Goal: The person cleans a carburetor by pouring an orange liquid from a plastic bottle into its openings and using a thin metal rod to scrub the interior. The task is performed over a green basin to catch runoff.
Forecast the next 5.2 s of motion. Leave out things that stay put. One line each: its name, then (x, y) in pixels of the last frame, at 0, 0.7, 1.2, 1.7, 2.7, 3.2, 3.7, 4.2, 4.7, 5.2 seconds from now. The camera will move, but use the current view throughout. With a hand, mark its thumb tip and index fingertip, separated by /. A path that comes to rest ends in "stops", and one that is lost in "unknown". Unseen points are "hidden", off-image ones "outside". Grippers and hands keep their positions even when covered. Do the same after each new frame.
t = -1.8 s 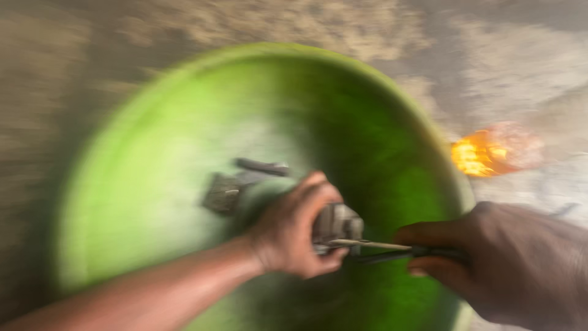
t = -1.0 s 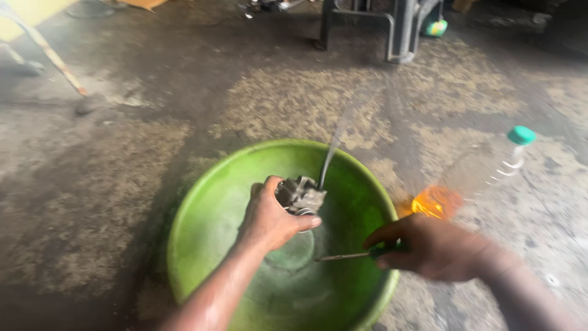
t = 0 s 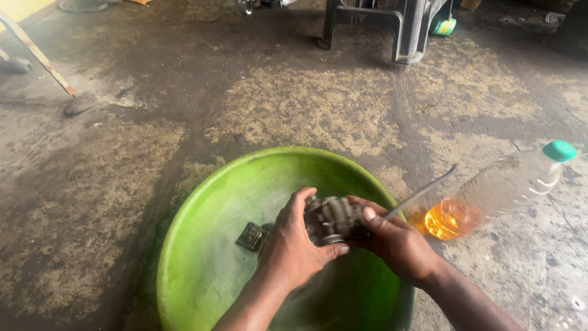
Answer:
metal carburetor with black hose: (333, 221) (286, 198) (302, 211) (220, 166) (341, 253) (342, 256) (346, 261) (340, 258) (335, 249) (329, 248)
clear plastic bottle with green cap and orange liquid: (497, 191) (497, 191) (492, 196) (573, 163) (514, 141) (517, 147) (531, 150) (542, 148) (532, 151) (530, 147)
left hand: (344, 250)/(310, 189) (289, 207)/(268, 190) (298, 192)/(301, 189) (180, 154)/(207, 142) (341, 253)/(332, 233) (354, 279)/(337, 239) (353, 278)/(345, 242) (337, 245)/(338, 232) (350, 264)/(338, 241) (323, 218)/(323, 218)
right hand: (368, 211)/(345, 203) (480, 242)/(449, 237) (508, 189)/(454, 199) (568, 172)/(534, 157) (467, 161)/(566, 135) (487, 158)/(561, 114) (503, 153)/(569, 107) (511, 153)/(582, 109) (480, 163)/(576, 108) (478, 166)/outside

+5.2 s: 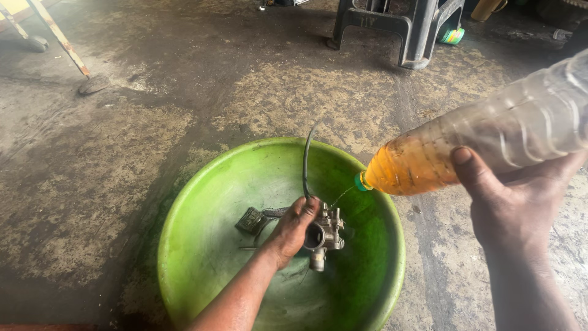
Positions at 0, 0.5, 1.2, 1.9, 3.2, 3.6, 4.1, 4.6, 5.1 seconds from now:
metal carburetor with black hose: (322, 235) (316, 222) (311, 238) (314, 237) (309, 251) (305, 249) (307, 257) (319, 253) (320, 248)
clear plastic bottle with green cap and orange liquid: (482, 133) (485, 138) (494, 133) (472, 132) (476, 157) (456, 144) (455, 143) (459, 140) (462, 136)
left hand: (318, 206)/(319, 208) (307, 192)/(304, 204) (300, 225)/(289, 222) (301, 230)/(301, 228) (303, 241)/(301, 234) (305, 246)/(305, 233) (314, 242)/(302, 239) (311, 268)/(311, 254) (312, 263)/(305, 250)
right hand: (458, 161)/(562, 122) (477, 152)/(508, 126) (485, 149)/(565, 117) (444, 163)/(551, 123) (470, 156)/(507, 140) (437, 160)/(507, 132) (430, 162)/(512, 130) (440, 162)/(523, 123) (436, 166)/(517, 117)

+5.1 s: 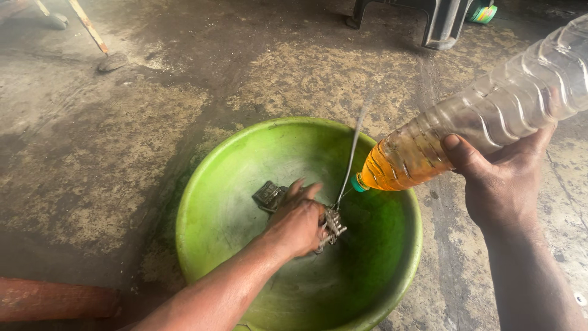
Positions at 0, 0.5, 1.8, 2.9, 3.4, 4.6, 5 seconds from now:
metal carburetor with black hose: (328, 226) (322, 222) (331, 220) (342, 229) (339, 226) stops
left hand: (320, 240)/(313, 229) (308, 230)/(311, 215) (322, 230)/(328, 218) (333, 222)/(326, 216) (330, 221)/(325, 215) (323, 226)/(317, 225) (327, 225)/(322, 228)
right hand: (449, 141)/(538, 90) (449, 146)/(545, 93) (440, 146)/(546, 93) (444, 142)/(540, 94) (444, 142)/(524, 97) (443, 143)/(533, 95) (446, 142)/(537, 90)

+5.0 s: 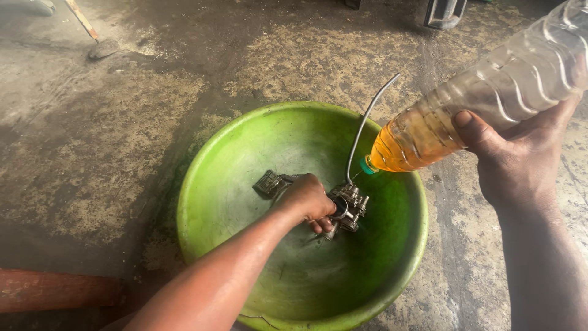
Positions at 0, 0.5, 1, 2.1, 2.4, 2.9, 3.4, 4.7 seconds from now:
metal carburetor with black hose: (345, 209) (344, 208) (342, 207) (343, 208) (344, 208) (347, 206) (339, 206) (330, 207)
left hand: (331, 210)/(326, 214) (334, 209)/(327, 212) (333, 211)/(327, 217) (339, 206)/(335, 193) (327, 204)/(334, 191) (337, 209)/(335, 206) (332, 186)/(338, 186) (326, 196)/(335, 188)
right hand: (460, 121)/(557, 65) (456, 124)/(547, 63) (451, 121)/(547, 61) (462, 123)/(567, 58) (456, 125)/(546, 62) (457, 129)/(547, 65) (450, 130)/(566, 59) (463, 125)/(583, 68)

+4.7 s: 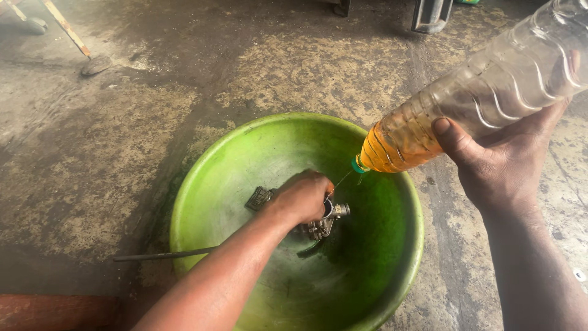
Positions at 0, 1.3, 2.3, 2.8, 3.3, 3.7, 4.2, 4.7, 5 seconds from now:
metal carburetor with black hose: (323, 216) (328, 217) (325, 216) (328, 217) (337, 217) (336, 221) stops
clear plastic bottle with green cap and orange liquid: (470, 95) (466, 96) (465, 94) (469, 95) (466, 95) (460, 99) (462, 100) stops
left hand: (319, 205)/(327, 197) (328, 203)/(331, 200) (321, 203)/(319, 195) (316, 210)/(315, 204) (328, 208)/(317, 209) (331, 208)/(325, 204) (328, 209)/(324, 206) (319, 210)/(324, 206) (329, 227)/(329, 219)
right hand: (446, 133)/(560, 72) (442, 136)/(559, 72) (444, 136)/(557, 72) (451, 138)/(558, 73) (450, 145)/(555, 78) (437, 143)/(552, 76) (437, 136)/(538, 72) (441, 138)/(524, 74) (443, 133)/(523, 72)

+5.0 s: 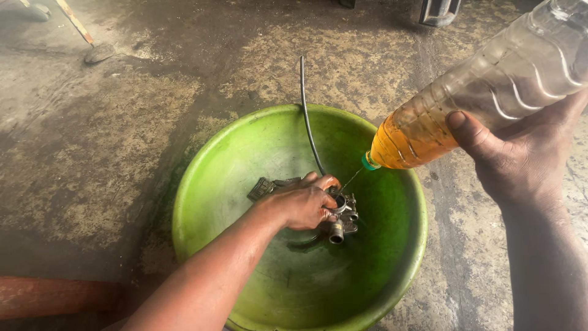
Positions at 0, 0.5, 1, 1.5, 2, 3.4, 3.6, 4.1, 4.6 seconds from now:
metal carburetor with black hose: (339, 215) (339, 217) (338, 215) (332, 218) (336, 215) (341, 213) (343, 211) (337, 197) (350, 197)
clear plastic bottle with green cap and orange liquid: (481, 88) (473, 91) (468, 87) (466, 87) (470, 86) (484, 81) (485, 79) (514, 62) (526, 52)
left hand: (334, 219)/(334, 212) (332, 218)/(335, 209) (340, 213)/(324, 206) (333, 215)/(331, 190) (340, 210)/(340, 186) (335, 214)/(333, 184) (332, 221)/(338, 188) (330, 172)/(335, 172) (345, 156)/(359, 180)
right hand: (456, 123)/(543, 60) (445, 129)/(556, 54) (440, 134)/(557, 50) (442, 134)/(559, 53) (444, 130)/(554, 52) (443, 127)/(570, 51) (439, 123)/(547, 50) (482, 114)/outside (484, 112)/outside

